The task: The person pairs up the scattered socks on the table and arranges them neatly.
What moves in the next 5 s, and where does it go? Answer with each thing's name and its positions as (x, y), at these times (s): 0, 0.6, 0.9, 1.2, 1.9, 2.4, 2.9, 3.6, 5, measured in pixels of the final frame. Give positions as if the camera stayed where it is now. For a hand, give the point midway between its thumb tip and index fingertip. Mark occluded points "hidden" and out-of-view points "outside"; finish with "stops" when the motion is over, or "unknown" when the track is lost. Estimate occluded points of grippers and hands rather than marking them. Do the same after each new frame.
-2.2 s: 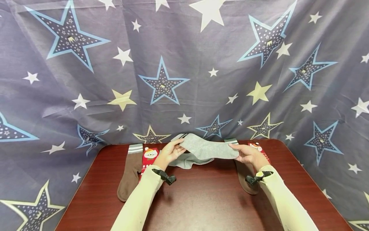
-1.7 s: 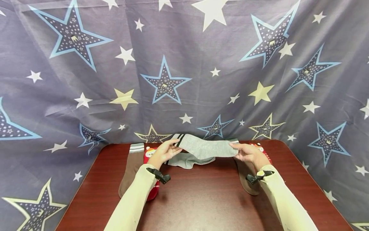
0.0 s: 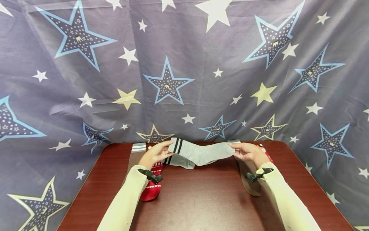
grey sock with black stripes: (201, 153) (197, 152) (194, 151) (193, 151) (191, 152) (190, 154) (190, 156) stops
left hand: (168, 142) (161, 142) (157, 141) (156, 142) (155, 143) (155, 145) (157, 146) (158, 149) (159, 149)
right hand: (224, 144) (220, 143) (218, 142) (216, 142) (212, 141) (212, 142) (212, 143) (210, 145) (210, 148)

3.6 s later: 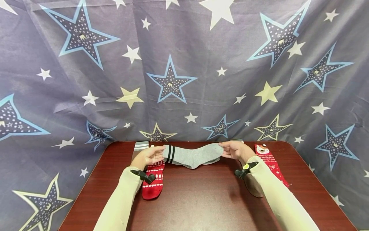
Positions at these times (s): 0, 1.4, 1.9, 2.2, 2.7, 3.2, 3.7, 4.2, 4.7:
right hand: (213, 144) (212, 147) (211, 148) (211, 149) (210, 151) (212, 152) stops

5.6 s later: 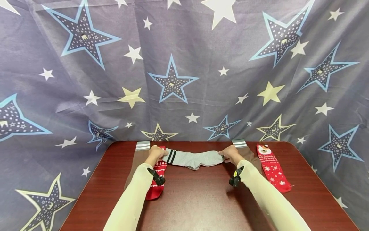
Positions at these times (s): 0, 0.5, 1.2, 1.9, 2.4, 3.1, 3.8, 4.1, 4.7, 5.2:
grey sock with black stripes: (194, 159) (195, 159) (195, 159) (193, 157) (194, 158) (199, 157) stops
left hand: (160, 151) (161, 150) (166, 151) (162, 149) (164, 149) (168, 149) stops

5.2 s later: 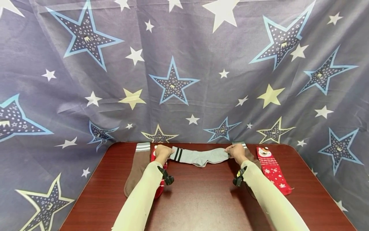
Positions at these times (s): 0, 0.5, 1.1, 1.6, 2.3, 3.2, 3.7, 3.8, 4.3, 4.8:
red Santa sock with white bands: (164, 169) (164, 169) (164, 169) (164, 169) (164, 169) (164, 169) (164, 169) (164, 169) (156, 174) (156, 173)
left hand: (167, 152) (166, 150) (159, 146) (151, 150) (146, 155) (144, 157) stops
right hand: (220, 150) (221, 149) (217, 139) (202, 139) (184, 152) (168, 162) (165, 163) stops

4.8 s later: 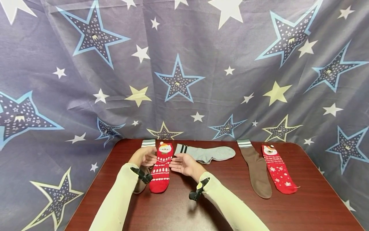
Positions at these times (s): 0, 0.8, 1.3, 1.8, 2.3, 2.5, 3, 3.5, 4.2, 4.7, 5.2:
red Santa sock with white bands: (162, 167) (163, 168) (164, 166) (164, 166) (167, 168) (167, 168) (168, 168) (169, 169) (170, 166) (171, 165) (172, 164)
left hand: (152, 155) (156, 154) (160, 155) (160, 155) (160, 156) (159, 156) (158, 154) (158, 151) (158, 148) stops
right hand: (169, 157) (169, 158) (166, 161) (164, 167) (167, 169) (166, 171) (169, 173) (171, 174) (172, 173) (175, 173) (176, 171)

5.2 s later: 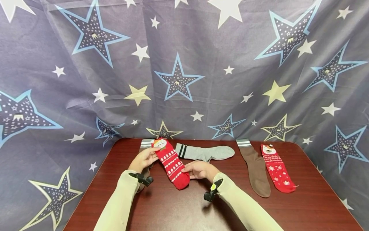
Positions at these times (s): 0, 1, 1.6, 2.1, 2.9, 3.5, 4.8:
red Santa sock with white bands: (172, 163) (174, 162) (176, 160) (180, 157) (187, 150) (193, 149) (200, 151)
left hand: (156, 147) (154, 147) (153, 147) (154, 150) (160, 146) (164, 146) (170, 147)
right hand: (176, 170) (181, 168) (184, 164) (190, 158) (201, 148) (208, 146) (218, 146)

